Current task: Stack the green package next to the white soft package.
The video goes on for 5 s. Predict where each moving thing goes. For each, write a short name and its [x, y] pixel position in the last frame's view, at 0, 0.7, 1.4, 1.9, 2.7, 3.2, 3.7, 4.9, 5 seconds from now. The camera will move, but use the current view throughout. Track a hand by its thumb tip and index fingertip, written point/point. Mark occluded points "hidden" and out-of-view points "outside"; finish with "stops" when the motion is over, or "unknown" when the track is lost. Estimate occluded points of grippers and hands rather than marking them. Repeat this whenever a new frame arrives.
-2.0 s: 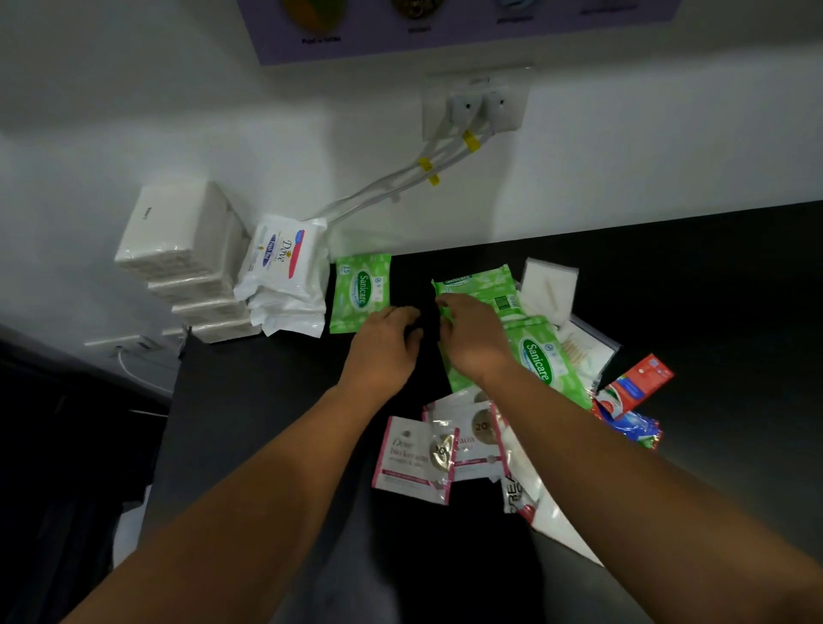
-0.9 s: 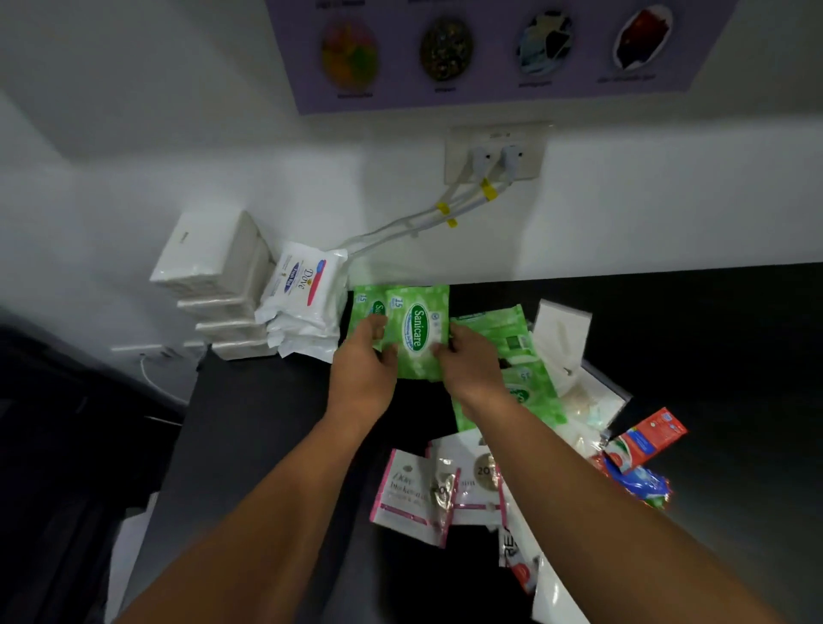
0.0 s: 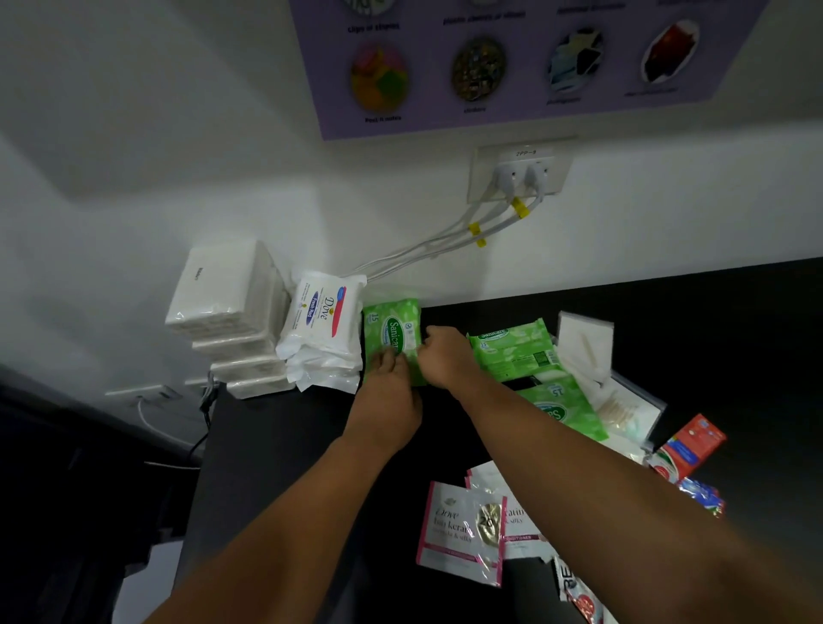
green Sanicare wipes pack: [514, 350] [509, 349] [491, 334] [426, 334] [392, 337] [396, 343] [396, 343] hidden hidden
green Sanicare wipes pack: [562, 407] [562, 407] [562, 407] [562, 407] [562, 407] [581, 437] [582, 435] [406, 336] [400, 336]
left hand: [409, 389]/[401, 353] [497, 362]/[486, 377] [465, 380]/[476, 356] [408, 359]/[407, 363] [393, 395]/[383, 350] [511, 424]/[487, 387] [531, 452]/[495, 408] [411, 388]/[409, 364] [408, 402]/[401, 364]
right hand: [424, 348]/[423, 356] [546, 369]/[536, 350] [501, 314]/[483, 333] [436, 341]/[432, 344] [411, 346]/[418, 353] [531, 375]/[520, 353] [576, 435]/[558, 394] [419, 357]/[418, 354] [414, 354]/[412, 349]

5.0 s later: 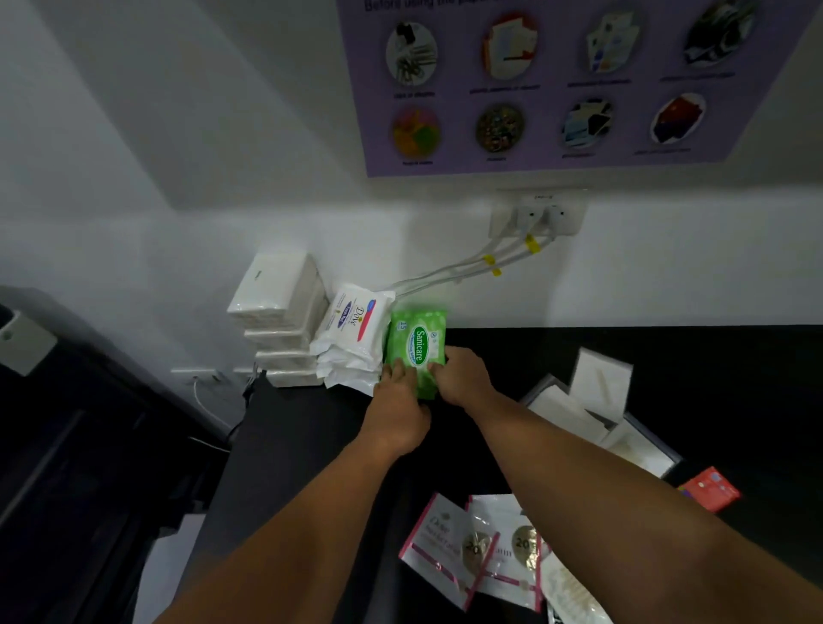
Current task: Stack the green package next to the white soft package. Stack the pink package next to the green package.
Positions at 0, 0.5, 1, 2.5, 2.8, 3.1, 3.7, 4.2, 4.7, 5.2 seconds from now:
pink and white Dove sachet: [449, 549] [449, 549] [449, 549] [437, 579] [445, 518] [493, 377] [476, 354] [489, 352] [450, 360] hidden
pink and white Dove sachet: [508, 549] [508, 549] [508, 549] [508, 549] [486, 584] [496, 552] [525, 498] [527, 399] [484, 347] [478, 349]
left hand: [417, 409]/[417, 374] [451, 406]/[456, 374] [593, 470]/[568, 429] [425, 564]/[417, 552] [425, 500]/[432, 495] [481, 358]/[481, 352] [460, 338]/[466, 326] [479, 354]/[476, 348] [458, 329]/[458, 323] [452, 324]/[455, 318]
right hand: [430, 368]/[430, 363] [478, 366]/[483, 353] [604, 458]/[595, 415] [498, 611]/[520, 562] [500, 599]/[521, 560] [518, 548]/[531, 565] [542, 494]/[544, 503] [546, 407]/[539, 398] [499, 348]/[503, 337] [473, 367]/[476, 355]

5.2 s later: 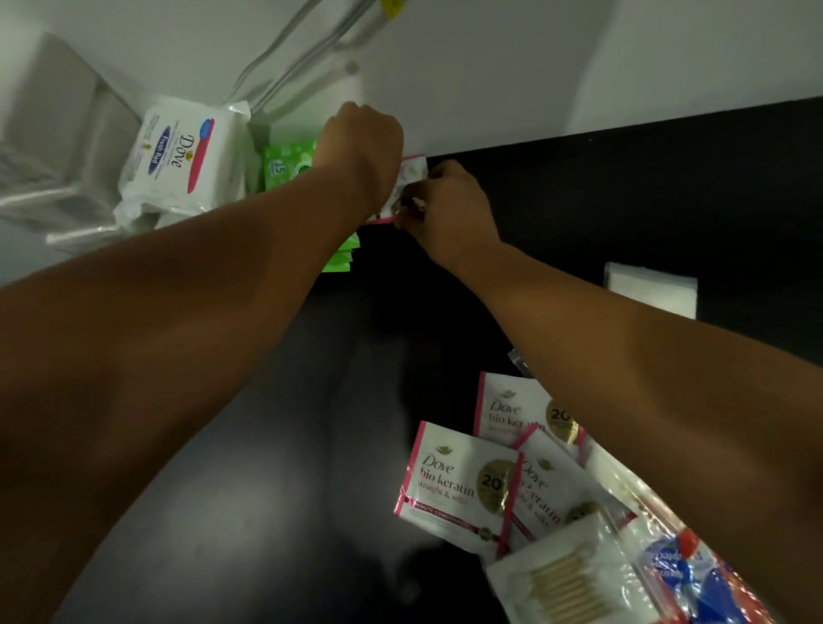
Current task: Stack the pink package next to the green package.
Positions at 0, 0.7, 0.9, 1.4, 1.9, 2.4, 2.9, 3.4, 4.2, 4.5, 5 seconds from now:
pink and white Dove sachet: [458, 486] [458, 486] [449, 474] [426, 399] [407, 189] [404, 181] [397, 186] [397, 186] [397, 186] hidden hidden
pink and white Dove sachet: [527, 412] [527, 412] [527, 412] [527, 412] [527, 412] [527, 412] [527, 412] [517, 424] [458, 287] [414, 183] [403, 185]
left hand: [360, 154]/[366, 145] [410, 425]/[405, 388] [457, 514]/[414, 456] [397, 419]/[388, 398] [364, 207]/[362, 185] [371, 216]/[364, 202] [388, 226]/[387, 211] [510, 432]/[468, 366] [423, 271]/[397, 235] [356, 156]/[357, 154] [346, 177]/[345, 170]
right hand: [401, 217]/[406, 199] [452, 426]/[454, 377] [466, 502]/[468, 425] [458, 392]/[463, 394] [427, 205]/[420, 198] [433, 196]/[433, 201] [437, 217]/[428, 201] [525, 421]/[505, 376] [472, 273]/[467, 270] [437, 197]/[435, 178] [420, 184]/[421, 175]

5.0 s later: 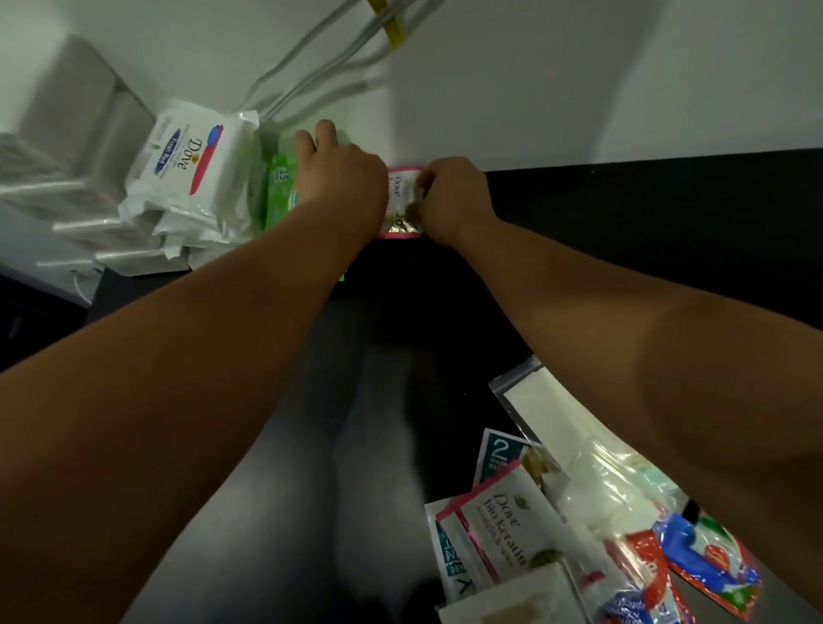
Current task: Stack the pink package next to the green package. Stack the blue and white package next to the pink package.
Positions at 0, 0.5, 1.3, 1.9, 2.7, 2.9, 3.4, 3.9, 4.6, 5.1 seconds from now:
pink and white Dove sachet: [403, 202] [410, 203] [405, 223] [405, 223] [405, 223] [405, 223] hidden hidden hidden hidden
pink and white Dove sachet: [509, 530] [509, 530] [512, 513] [514, 468] [394, 183] [398, 189] [402, 196] [397, 206] stops
blue and white Cream Silk sachet: [449, 551] [449, 551] [449, 551] [449, 551] [449, 551] [449, 551] [449, 551] [449, 551] [477, 554] [446, 423]
left hand: [348, 190]/[348, 182] [361, 198]/[365, 193] [513, 538]/[480, 453] [485, 462]/[478, 453] [343, 168]/[338, 161] [351, 173]/[347, 161] [369, 214]/[366, 209] [419, 278]/[415, 252] [482, 582]/[459, 529] [426, 396]/[411, 383]
right hand: [421, 202]/[423, 193] [422, 203]/[428, 196] [515, 530]/[519, 477] [520, 462]/[509, 447] [418, 206]/[419, 190] [416, 196]/[415, 190] [419, 200]/[422, 210] [470, 302]/[470, 284] [506, 550]/[491, 479] [476, 408]/[463, 415]

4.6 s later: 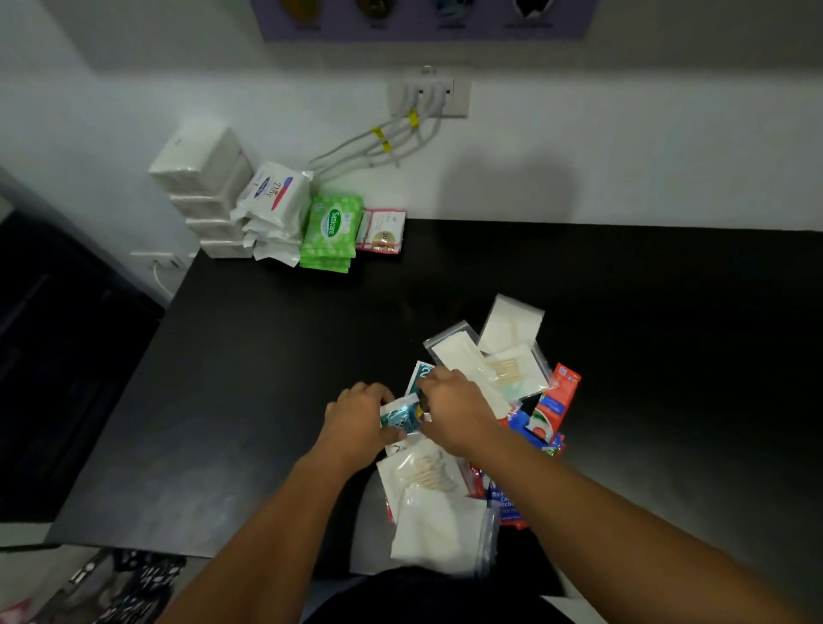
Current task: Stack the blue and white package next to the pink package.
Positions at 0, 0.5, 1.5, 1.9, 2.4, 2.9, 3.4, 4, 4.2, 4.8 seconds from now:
blue and white Cream Silk sachet: [401, 413] [388, 323] [426, 239] [423, 232] [418, 233] [418, 233] [418, 233] [418, 233] [418, 233] hidden
blue and white sachet with yellow picture: [420, 377] [420, 377] [420, 377] [420, 377] [420, 377] [428, 394] [414, 354] [420, 237] [419, 218] [425, 234]
left hand: [403, 433]/[395, 405] [382, 315]/[375, 306] [414, 240]/[408, 235] [413, 241]/[409, 238] [416, 337]/[417, 325] [425, 389]/[426, 374] [402, 338]/[413, 325] [406, 231]/[404, 223] [406, 210]/[404, 206] [401, 220]/[400, 221]
right hand: [419, 415]/[417, 381] [408, 328]/[401, 333] [435, 245]/[443, 247] [432, 251]/[437, 240] [433, 342]/[430, 325] [435, 391]/[431, 363] [430, 367]/[435, 341] [433, 224]/[434, 228] [430, 238]/[432, 237] [441, 239]/[440, 240]

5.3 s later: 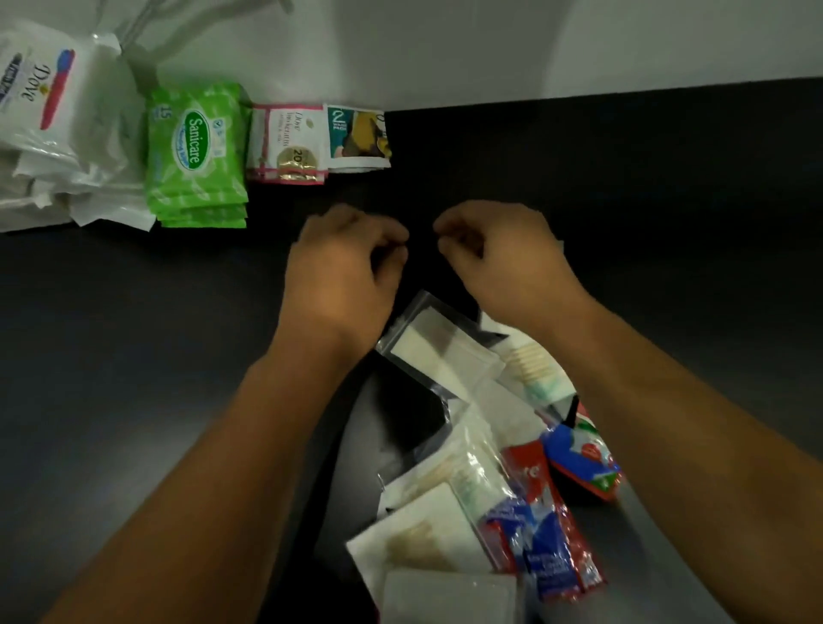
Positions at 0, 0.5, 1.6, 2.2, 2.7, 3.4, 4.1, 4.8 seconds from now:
clear bag of cotton swabs: [447, 473] [447, 473] [434, 446] [425, 236] [426, 141] [437, 144] [437, 144] hidden
clear bag of cotton swabs: [530, 367] [530, 367] [530, 367] [530, 367] [530, 367] [530, 367] [552, 345] [434, 131]
left hand: [395, 251]/[398, 234] [507, 528]/[452, 410] [417, 450]/[422, 436] [393, 250]/[364, 225] [412, 185]/[404, 161] [463, 183]/[449, 166] [540, 353]/[524, 292] [414, 140]/[385, 111]
right hand: [444, 239]/[431, 221] [516, 459]/[509, 418] [470, 437]/[472, 389] [445, 277]/[450, 277] [450, 185]/[448, 185] [506, 173]/[502, 159] [541, 347]/[570, 330] [457, 187]/[465, 145]

